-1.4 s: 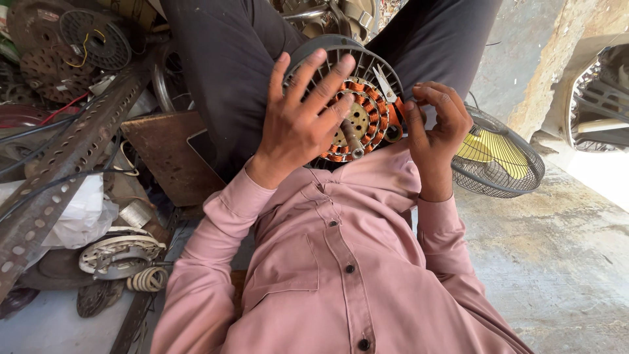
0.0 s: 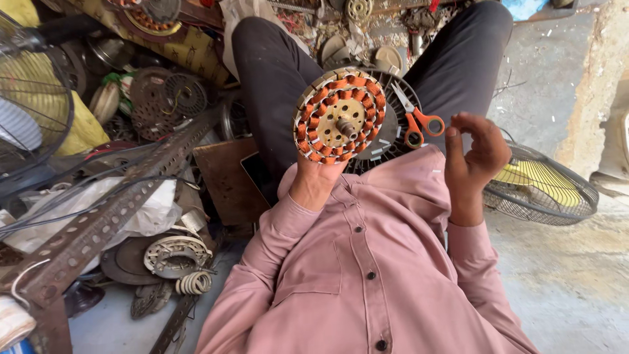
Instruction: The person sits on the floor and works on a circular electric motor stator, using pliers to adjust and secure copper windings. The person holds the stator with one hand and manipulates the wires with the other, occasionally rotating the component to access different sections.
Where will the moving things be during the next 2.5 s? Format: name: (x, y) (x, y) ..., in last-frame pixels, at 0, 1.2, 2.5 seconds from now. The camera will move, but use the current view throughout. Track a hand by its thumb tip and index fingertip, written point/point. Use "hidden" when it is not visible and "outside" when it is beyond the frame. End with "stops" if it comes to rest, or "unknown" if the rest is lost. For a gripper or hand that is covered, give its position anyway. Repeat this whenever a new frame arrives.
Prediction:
round motor stator with copper windings: (340, 116) (362, 135) (362, 135)
left hand: (313, 111)/(332, 97) (253, 75)/(244, 50) (334, 92)/(330, 73)
right hand: (451, 127)/(460, 121) (417, 130)/(426, 120) (421, 68)/(422, 70)

